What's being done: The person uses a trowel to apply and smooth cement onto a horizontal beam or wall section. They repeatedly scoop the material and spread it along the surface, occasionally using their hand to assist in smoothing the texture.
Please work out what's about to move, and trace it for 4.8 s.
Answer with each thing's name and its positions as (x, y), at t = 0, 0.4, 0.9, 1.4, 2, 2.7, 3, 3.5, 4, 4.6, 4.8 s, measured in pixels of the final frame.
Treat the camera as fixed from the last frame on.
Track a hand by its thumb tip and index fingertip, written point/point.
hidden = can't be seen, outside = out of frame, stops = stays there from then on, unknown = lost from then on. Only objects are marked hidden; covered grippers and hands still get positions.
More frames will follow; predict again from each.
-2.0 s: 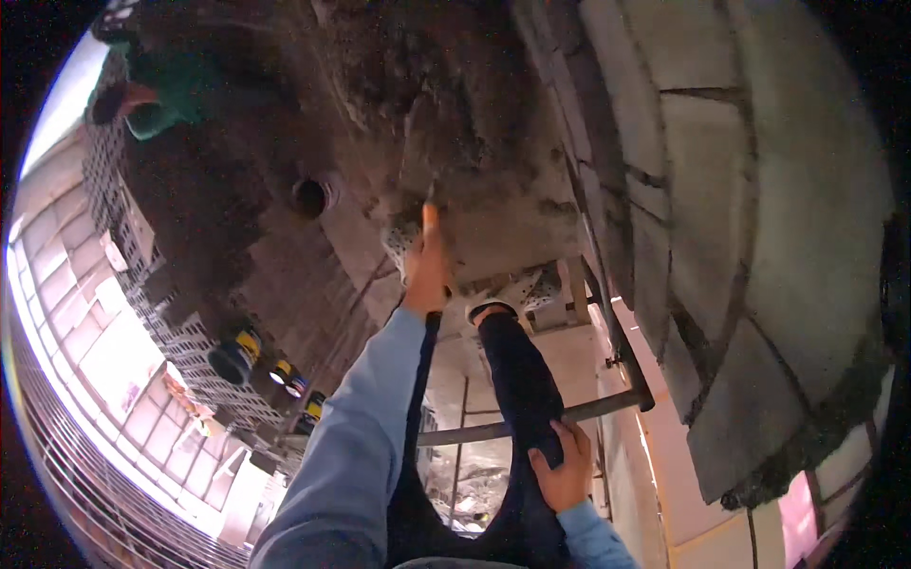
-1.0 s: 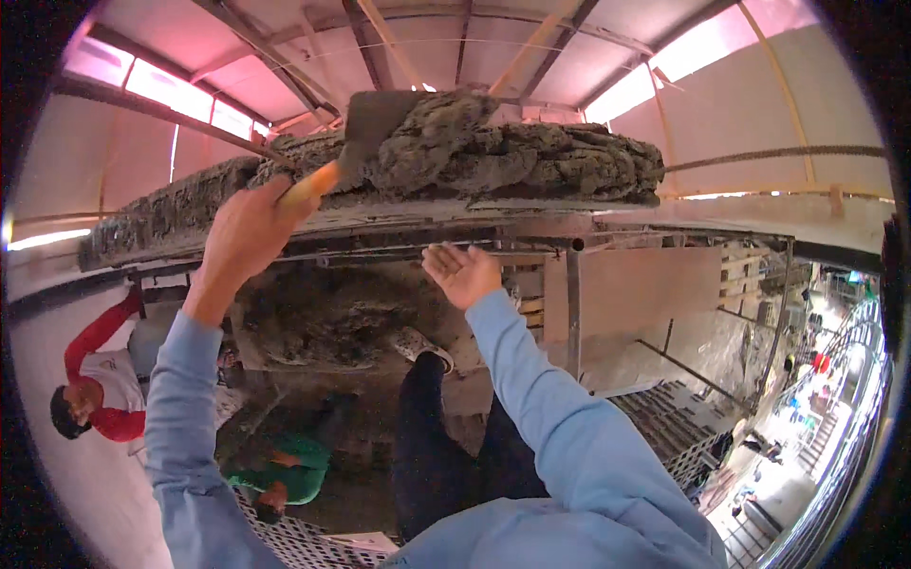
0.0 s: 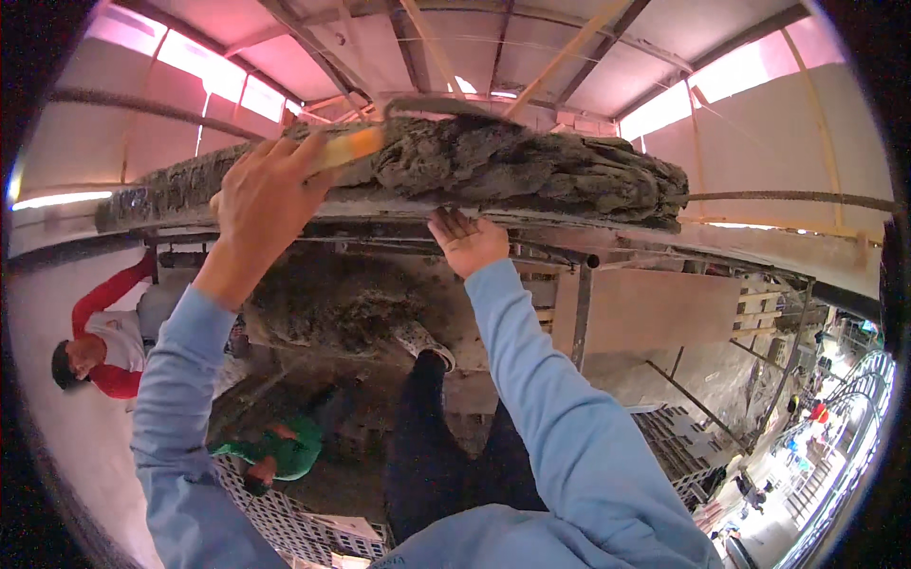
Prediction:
metal trowel with orange wooden handle: (390, 122) (277, 169) (285, 204) (289, 218) (268, 223) (389, 334) (343, 257) (403, 191) (421, 186) (411, 183) (360, 242)
left hand: (321, 172)/(312, 138) (238, 225)/(222, 195) (255, 266)/(236, 239) (262, 291)/(241, 266) (277, 325)/(256, 320) (410, 407)/(398, 404) (368, 368)/(345, 355) (366, 285)/(346, 244) (378, 264)/(368, 218) (378, 278)/(350, 244) (367, 339)/(336, 320)
right hand: (482, 218)/(454, 209) (475, 217)/(446, 212) (478, 215)/(451, 205) (476, 215)/(450, 207) (475, 227)/(454, 230) (572, 305)/(564, 307) (501, 314)/(495, 313) (567, 333)/(566, 330) (553, 355)/(556, 345) (555, 355)/(558, 340) (548, 371)/(552, 335)

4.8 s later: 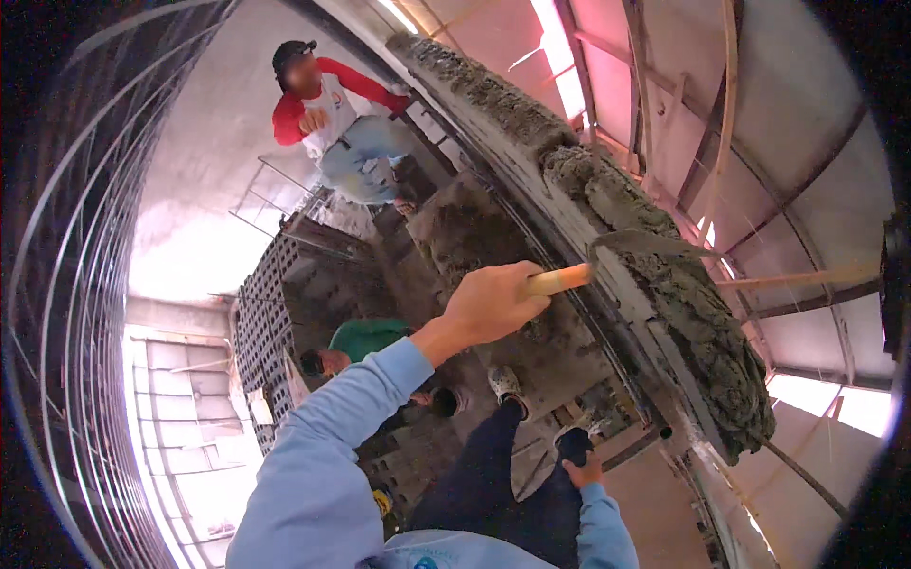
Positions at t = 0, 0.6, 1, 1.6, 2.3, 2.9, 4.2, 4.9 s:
metal trowel with orange wooden handle: (598, 253) (591, 262) (599, 232) (633, 217) (686, 264) (700, 286) (329, 229) (621, 249)
left hand: (542, 302)/(537, 273) (507, 270)/(514, 243) (532, 215)/(543, 193) (567, 232)/(572, 206) (604, 256)/(620, 233) (617, 278)/(638, 256) (341, 293)/(342, 271) (385, 476)/(387, 475)
right hand: (560, 464)/(589, 449) (544, 472)/(579, 460) (535, 472)/(568, 463) (540, 470)/(572, 461) (543, 471)/(573, 461) (544, 469)/(574, 460) (632, 507)/(632, 501) (569, 527)/(573, 521)

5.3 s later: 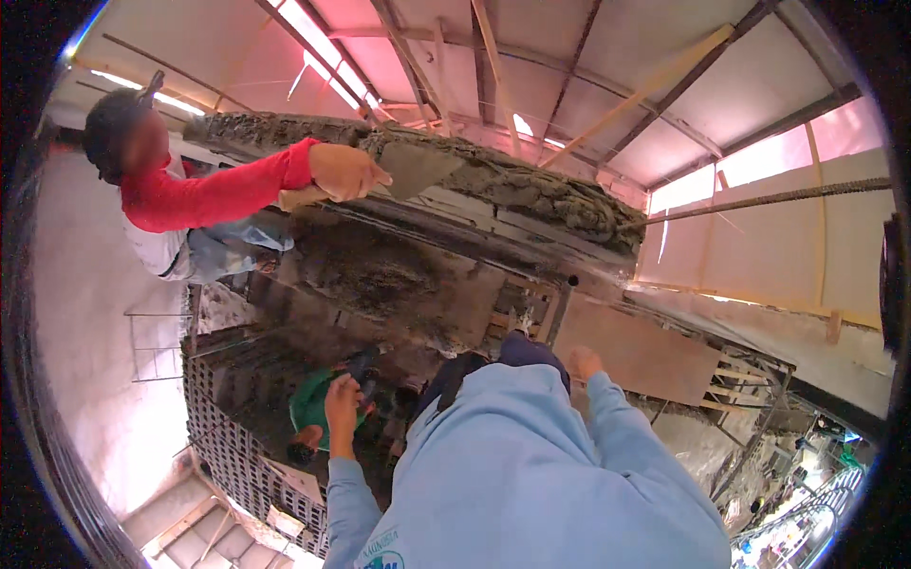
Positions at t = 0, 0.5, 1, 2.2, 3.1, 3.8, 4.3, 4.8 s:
metal trowel with orange wooden handle: (401, 171) (401, 171) (401, 171) (401, 171) (401, 171) (247, 264) (248, 278) (225, 237)
left hand: (351, 385)/(352, 381) (395, 439)/(395, 438) (404, 407)/(405, 408) (254, 335)/(234, 317) (320, 339)/(320, 329) (282, 338)/(278, 320) (310, 339)/(308, 340) (260, 310)/(258, 314)
right hand: (568, 350)/(564, 354) (561, 368)/(561, 366) (549, 341)/(545, 341) (537, 377)/(536, 365) (506, 366)/(521, 359) (490, 363)/(507, 361) (486, 354)/(500, 344) (473, 304)/(488, 286)

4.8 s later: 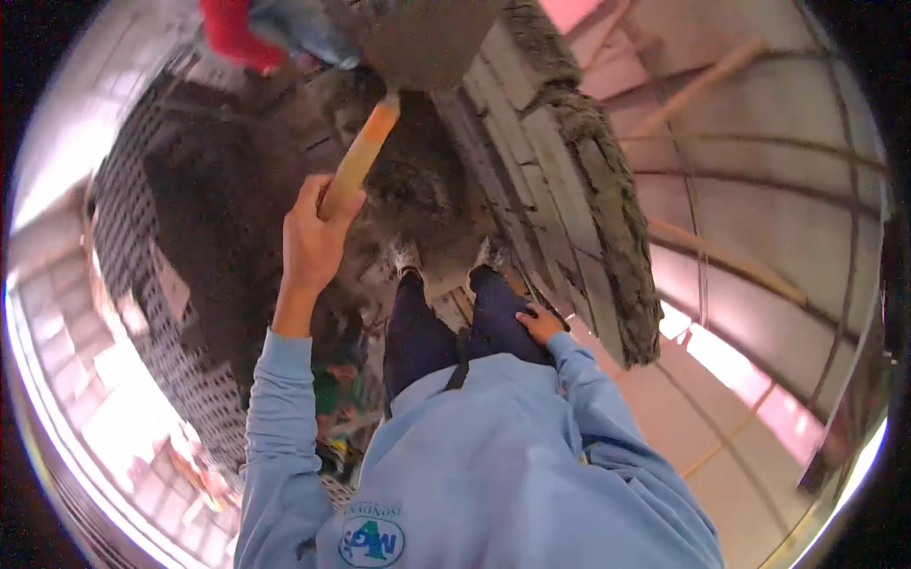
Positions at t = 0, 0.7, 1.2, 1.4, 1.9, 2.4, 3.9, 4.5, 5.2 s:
metal trowel with orange wooden handle: (406, 68) (447, 278) (446, 212) (429, 227) (402, 202) (456, 282) (441, 276) (419, 267) (386, 200)
left hand: (357, 195)/(341, 190) (452, 292)/(452, 305) (448, 228)/(452, 240) (433, 246)/(436, 256) (422, 230)/(409, 234) (470, 302)/(474, 310) (426, 292)/(421, 291) (416, 291)/(410, 293) (391, 208)/(401, 216)
right hand: (514, 315)/(528, 302) (522, 315)/(541, 283) (524, 316)/(543, 284) (522, 317)/(538, 285) (523, 317)/(535, 283) (528, 320)/(541, 288) (522, 333)/(537, 303) (509, 324)/(523, 290) (506, 279)/(519, 252)

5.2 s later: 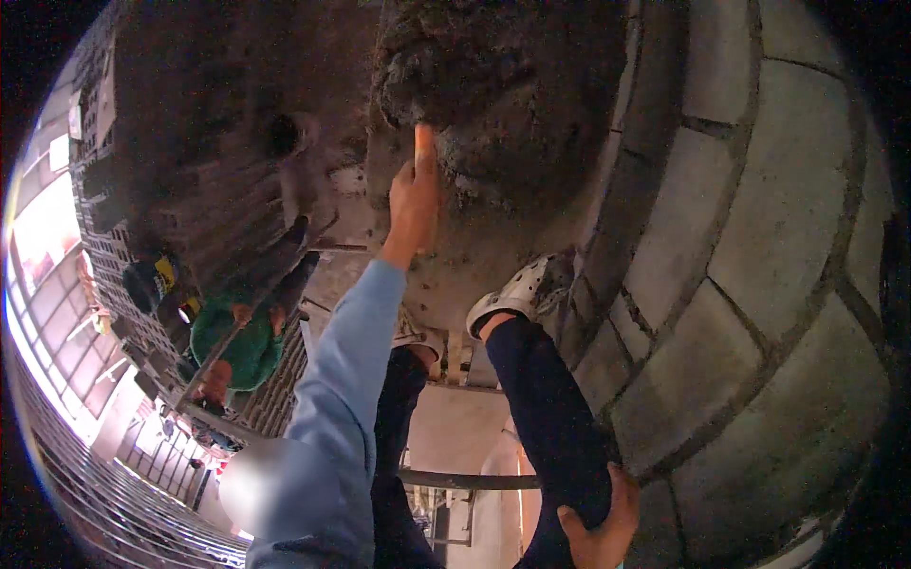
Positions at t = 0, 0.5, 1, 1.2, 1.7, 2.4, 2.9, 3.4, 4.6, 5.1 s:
metal trowel with orange wooden handle: (424, 121) (467, 157) (368, 95) (414, 67) (463, 111) (395, 256) (436, 146) (432, 152) (392, 171) (369, 173)
left hand: (426, 150)/(434, 175) (466, 255)/(444, 239) (379, 140)/(382, 156) (409, 93)/(411, 116) (462, 176)/(432, 157) (399, 305)/(394, 303) (434, 172)/(431, 188) (428, 186)/(426, 200) (361, 216)/(357, 242) (329, 220)/(330, 231)
right hand: (566, 512)/(615, 468) (559, 511)/(602, 469) (566, 509)/(612, 466) (568, 508)/(614, 462) (555, 514)/(605, 466) (537, 520)/(584, 481) (539, 518)/(592, 474) (521, 522)/(579, 483) (531, 522)/(572, 484) (779, 555)/(810, 483)

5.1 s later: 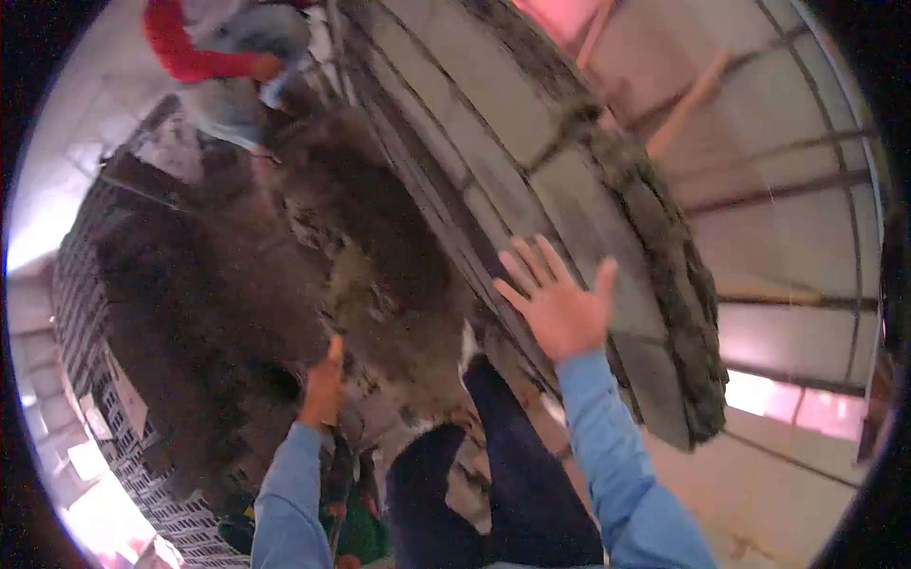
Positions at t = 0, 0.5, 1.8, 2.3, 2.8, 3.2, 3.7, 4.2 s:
metal trowel with orange wooden handle: (337, 334) (326, 336) (303, 301) (346, 80) (552, 47) (540, 21) outside (492, 36)
left hand: (334, 363)/(339, 372) (323, 354)/(333, 378) (287, 325)/(288, 334) (304, 69)/(280, 78) (520, 21)/(521, 7) outside outside (439, 8)/outside
right hand: (617, 261)/(535, 238) (619, 299)/(554, 282) (472, 396)/(487, 369) (428, 419)/(451, 403) (419, 428)/(445, 414) (429, 424)/(452, 411) (436, 422)/(457, 410) (440, 421)/(462, 407)

